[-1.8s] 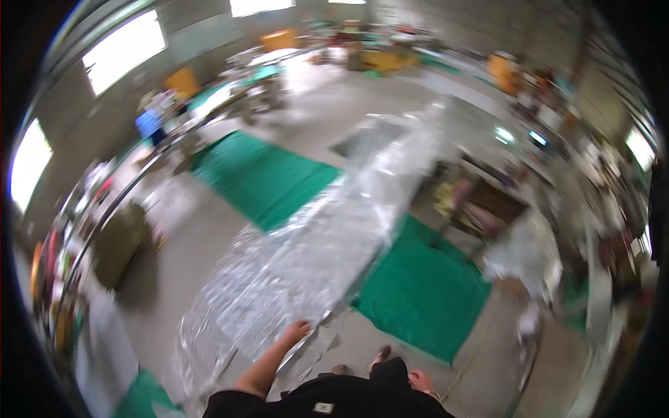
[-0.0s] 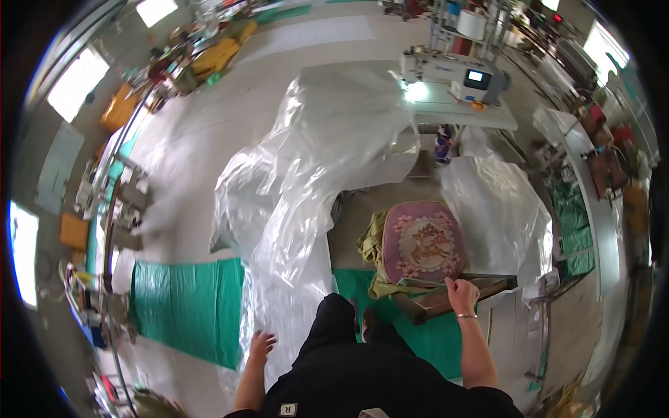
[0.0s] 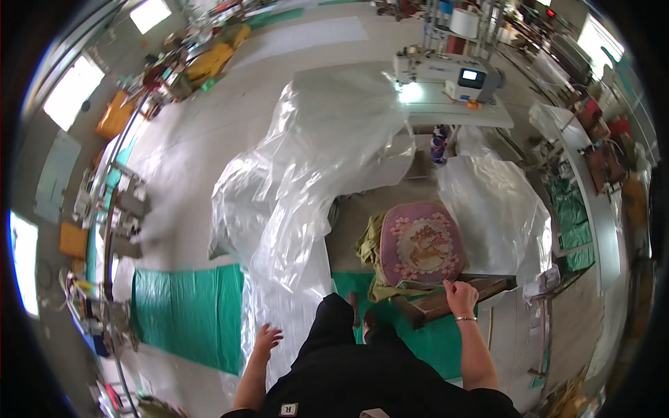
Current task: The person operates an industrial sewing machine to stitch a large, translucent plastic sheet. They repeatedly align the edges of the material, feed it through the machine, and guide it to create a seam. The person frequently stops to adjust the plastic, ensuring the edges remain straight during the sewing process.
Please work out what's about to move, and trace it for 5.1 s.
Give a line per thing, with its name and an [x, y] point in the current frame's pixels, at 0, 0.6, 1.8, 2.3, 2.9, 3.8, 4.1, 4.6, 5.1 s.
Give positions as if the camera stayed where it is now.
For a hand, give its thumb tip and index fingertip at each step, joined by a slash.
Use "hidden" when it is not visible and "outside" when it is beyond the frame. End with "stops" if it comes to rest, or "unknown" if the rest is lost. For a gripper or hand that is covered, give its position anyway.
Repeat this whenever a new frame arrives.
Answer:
large translucent plastic sheet: [301, 196] [301, 196] [336, 141] [340, 143] [349, 140] [342, 147] [351, 142] [359, 139] [356, 137]
left hand: [275, 329]/[272, 324] [276, 257]/[275, 251] [353, 164]/[339, 150] [338, 171]/[330, 156] [378, 177]/[370, 166] [372, 201]/[372, 201] [406, 151]/[402, 147] [404, 163]/[404, 166] [404, 162]/[404, 166]
right hand: [446, 282]/[455, 293] [445, 299]/[450, 305] [387, 174]/[381, 169] [379, 182]/[370, 179] [385, 178]/[378, 167] [409, 183]/[405, 185] [409, 187]/[407, 190] [406, 185]/[409, 183] [408, 186]/[409, 185]

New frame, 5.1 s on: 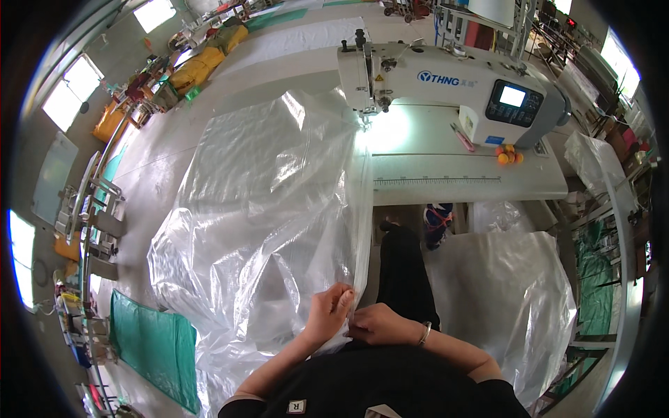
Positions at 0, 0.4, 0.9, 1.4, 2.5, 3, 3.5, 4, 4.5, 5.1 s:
large translucent plastic sheet: [263, 235] [255, 239] [258, 228] [254, 207] [258, 195] [257, 193] [256, 195] [260, 183] [267, 191] [264, 194]
left hand: [353, 293]/[351, 298] [368, 300]/[354, 304] [379, 301]/[366, 302] [363, 273]/[352, 278] [367, 196]/[372, 183] [354, 168]/[359, 157] [365, 181]/[372, 166] [358, 157]/[366, 148] [310, 183]/[306, 160] [304, 170]/[305, 148]
right hand: [351, 336]/[357, 331] [370, 224]/[358, 222] [375, 190]/[381, 173] [373, 185]/[376, 167] [375, 220]/[374, 200] [367, 185]/[370, 177] [378, 189]/[377, 176] [370, 165]/[372, 161] [360, 204]/[364, 189] [334, 238]/[334, 235]

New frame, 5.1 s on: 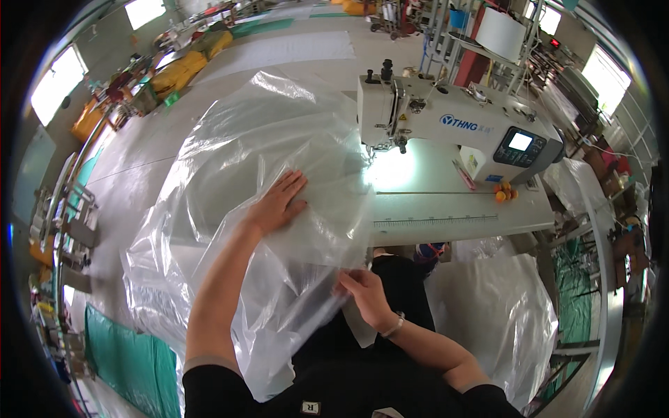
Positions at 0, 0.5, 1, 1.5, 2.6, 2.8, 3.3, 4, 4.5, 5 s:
large translucent plastic sheet: [261, 230] [252, 224] [257, 241] [261, 244] [263, 229] [257, 227] [256, 223] [263, 222] [258, 209] [258, 209]
left hand: [304, 204]/[304, 178] [344, 223]/[343, 200] [373, 280]/[367, 260] [372, 269]/[370, 267] [383, 273]/[378, 274] [377, 275]/[374, 276] [376, 239]/[375, 240] [369, 227]/[379, 213] [362, 186]/[364, 177] [364, 184]/[371, 177]
right hand: [340, 279]/[338, 274] [381, 288]/[382, 284] [386, 290]/[382, 299] [371, 295]/[374, 298] [375, 187]/[381, 185] [374, 209]/[377, 201] [373, 186]/[375, 186] [380, 245]/[384, 224] [374, 213]/[375, 199] [378, 195]/[380, 188]

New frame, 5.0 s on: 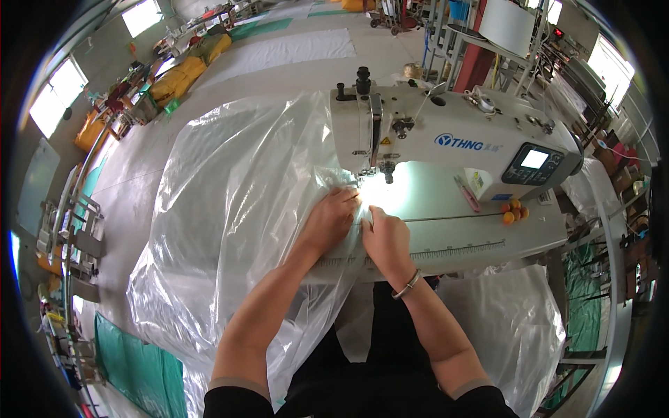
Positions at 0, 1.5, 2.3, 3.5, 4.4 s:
large translucent plastic sheet: [238, 240] [243, 234] [237, 242] [233, 288] [235, 299]
left hand: [352, 209]/[360, 200] [348, 187]/[346, 186] [256, 183]/[260, 165] [203, 323]/[195, 316] [194, 335]/[185, 322]
right hand: [368, 221]/[371, 212] [365, 208]/[364, 211] [359, 203]/[359, 205] [321, 321]/[320, 316] [328, 343]/[310, 336]

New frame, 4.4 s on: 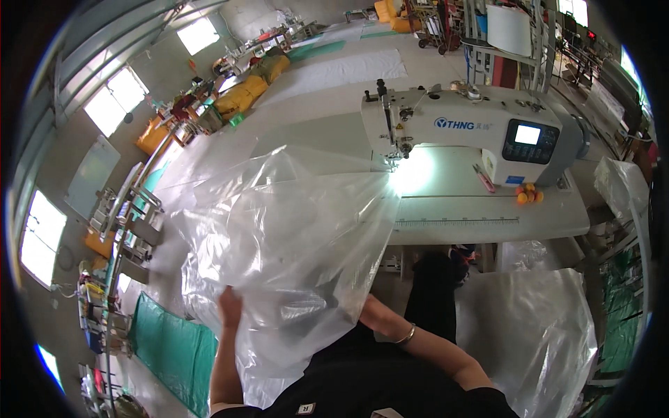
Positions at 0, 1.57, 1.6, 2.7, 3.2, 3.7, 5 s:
large translucent plastic sheet: [282, 261] [294, 255] [297, 230] [293, 245] [297, 251] stops
left hand: [238, 298]/[233, 285] [290, 239]/[300, 229] [306, 251]/[317, 241] [354, 267]/[343, 277] [388, 311]/[378, 311] [390, 209]/[391, 197] [386, 194]/[393, 186]
right hand: [354, 299]/[340, 294] [370, 298]/[365, 299] [369, 299]/[364, 302] [383, 216]/[373, 211] [385, 270]/[369, 269] [394, 271]/[388, 282] [398, 184]/[402, 180]

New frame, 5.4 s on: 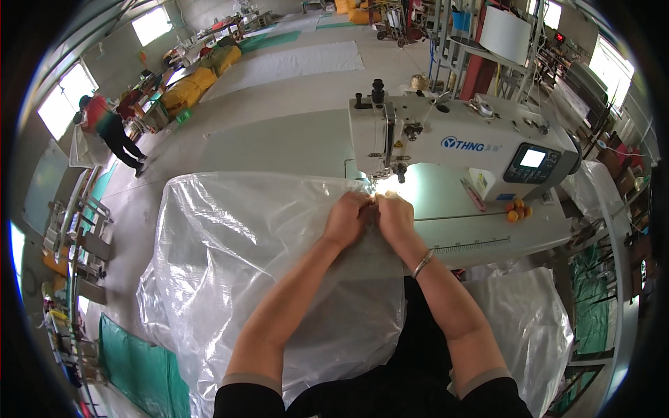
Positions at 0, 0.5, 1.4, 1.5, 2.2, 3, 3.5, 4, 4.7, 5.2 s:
large translucent plastic sheet: [267, 282] [269, 280] [269, 286] [268, 285] [268, 280] [272, 291] [270, 303] [268, 306] [230, 330] [229, 348]
left hand: [363, 210]/[372, 193] [369, 211]/[378, 196] [369, 204]/[373, 197] [369, 203]/[371, 196] [374, 211]/[372, 203] [302, 355]/[312, 333] [337, 359]/[333, 347] [318, 345]/[320, 336] [330, 354]/[333, 343] [345, 352]/[341, 342]
right hand: [379, 205]/[379, 203] [393, 199]/[389, 192] [380, 216]/[386, 212] [379, 220]/[382, 216] [377, 245]/[377, 232] [394, 248]/[397, 236] [379, 310]/[382, 300] [334, 373]/[337, 362] [370, 319]/[367, 309] [374, 310]/[367, 299]

